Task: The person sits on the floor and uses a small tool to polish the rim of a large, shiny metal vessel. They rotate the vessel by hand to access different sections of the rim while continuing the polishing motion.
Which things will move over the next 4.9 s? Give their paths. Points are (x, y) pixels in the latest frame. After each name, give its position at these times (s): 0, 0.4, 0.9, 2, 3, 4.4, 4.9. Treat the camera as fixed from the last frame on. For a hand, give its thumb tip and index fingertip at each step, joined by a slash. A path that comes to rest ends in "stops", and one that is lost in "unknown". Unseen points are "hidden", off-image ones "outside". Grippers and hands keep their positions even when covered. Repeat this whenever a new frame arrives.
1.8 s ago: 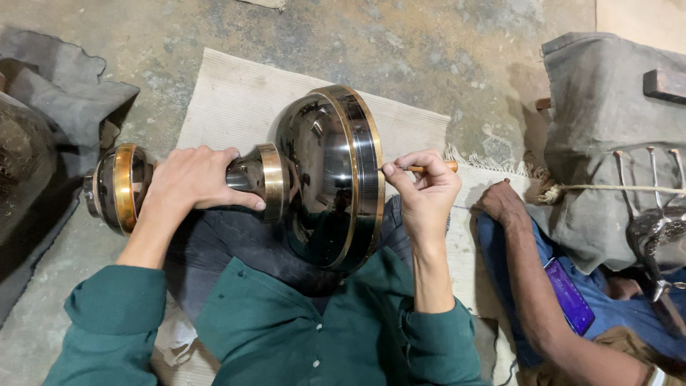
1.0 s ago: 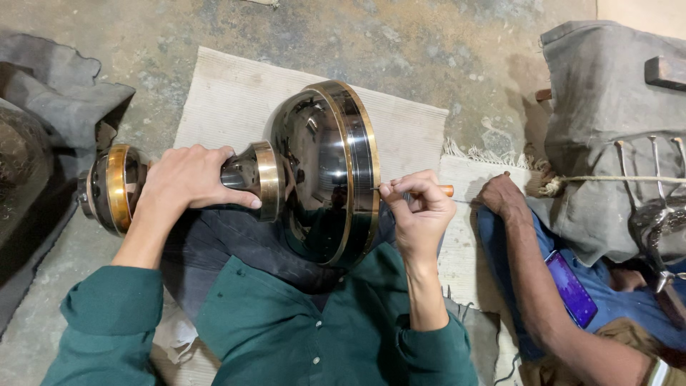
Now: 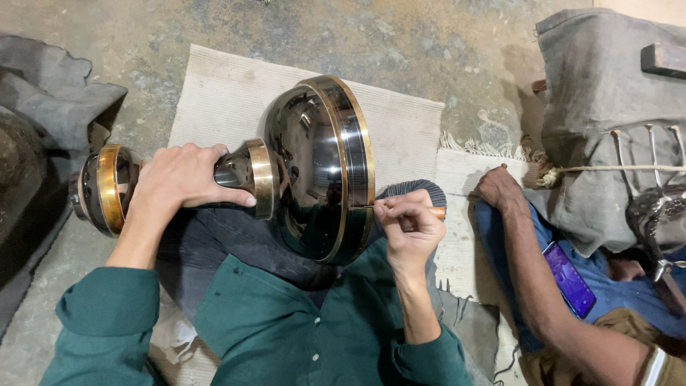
small orange-handled hand tool: (408, 209) (406, 218) (402, 228) (373, 245) (405, 141) (408, 171) (409, 185)
right hand: (378, 206)/(388, 213) (377, 214)/(387, 222) (376, 224)/(384, 231) (349, 242)/(356, 256) (371, 147)/(382, 122) (372, 170)/(382, 168) (374, 182)/(384, 185)

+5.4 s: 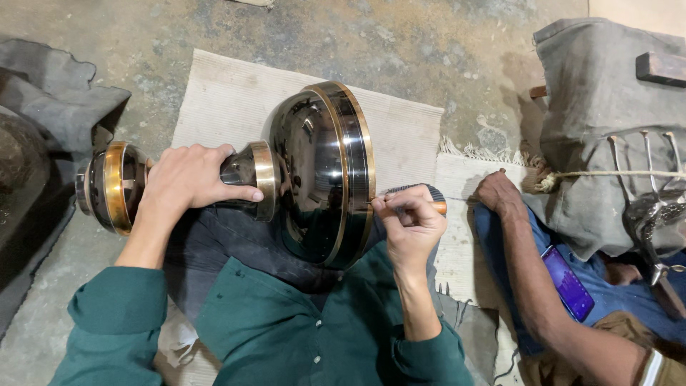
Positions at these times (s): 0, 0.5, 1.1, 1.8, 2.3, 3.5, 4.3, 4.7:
small orange-handled hand tool: (409, 205) (408, 215) (405, 228) (401, 240) (377, 252) (407, 157) (408, 177) (408, 188)
right hand: (377, 200)/(386, 206) (376, 212)/(386, 217) (375, 224)/(385, 230) (370, 233)/(380, 242) (352, 250)/(358, 256) (375, 158)/(387, 139) (376, 176)/(385, 171) (376, 186)/(385, 184)

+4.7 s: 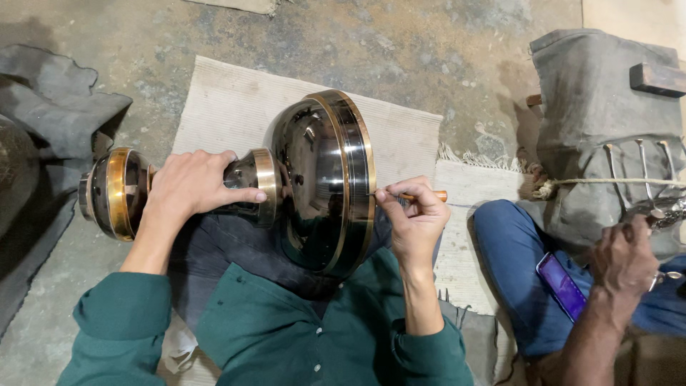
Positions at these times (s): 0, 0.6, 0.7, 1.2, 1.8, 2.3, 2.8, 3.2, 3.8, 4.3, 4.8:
small orange-handled hand tool: (411, 195) (409, 211) (408, 213) (405, 224) (403, 236) (400, 245) (399, 248) (379, 256) (399, 206) (409, 160) (408, 163)
right hand: (379, 193)/(388, 191) (379, 208)/(388, 208) (379, 209)/(388, 210) (378, 220)/(387, 224) (376, 233)/(386, 238) (373, 239)/(383, 247) (372, 243)/(381, 251) (353, 268)/(358, 261) (366, 212)/(366, 213) (376, 163)/(390, 139) (373, 165)/(384, 154)

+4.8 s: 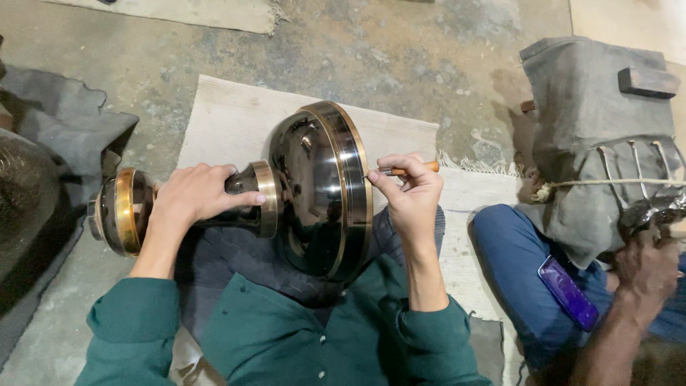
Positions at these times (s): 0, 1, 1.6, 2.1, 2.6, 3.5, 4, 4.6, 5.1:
small orange-handled hand tool: (403, 172) (408, 199) (407, 218) (405, 231) (403, 242) (401, 254) (399, 258) (381, 257) (423, 185)
right hand: (370, 175)/(380, 164) (374, 198)/(383, 199) (376, 215)/(384, 217) (376, 229)/(384, 234) (373, 239)/(382, 245) (371, 249)/(380, 258) (369, 253)/(379, 262) (352, 256)/(355, 256) (395, 188)/(401, 168)

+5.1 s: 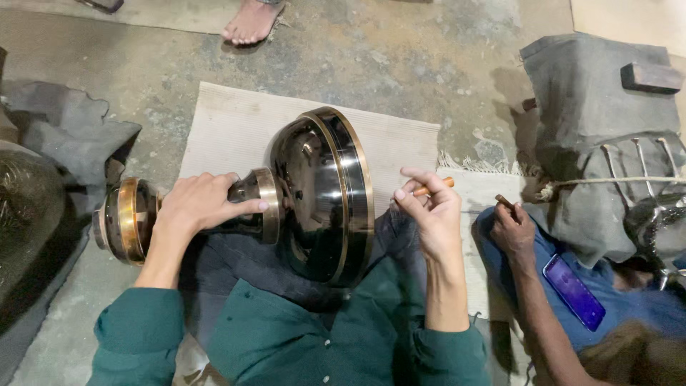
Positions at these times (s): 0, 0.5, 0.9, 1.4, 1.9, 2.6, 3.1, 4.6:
small orange-handled hand tool: (424, 190) (404, 173) (407, 179) (408, 194) (409, 210) (409, 227) (408, 236) (405, 250)
right hand: (396, 193)/(402, 173) (371, 178)/(380, 159) (373, 183)/(383, 173) (376, 197)/(384, 192) (376, 210)/(384, 208) (379, 225)/(386, 228) (378, 234)/(386, 238) (375, 247)/(384, 250)

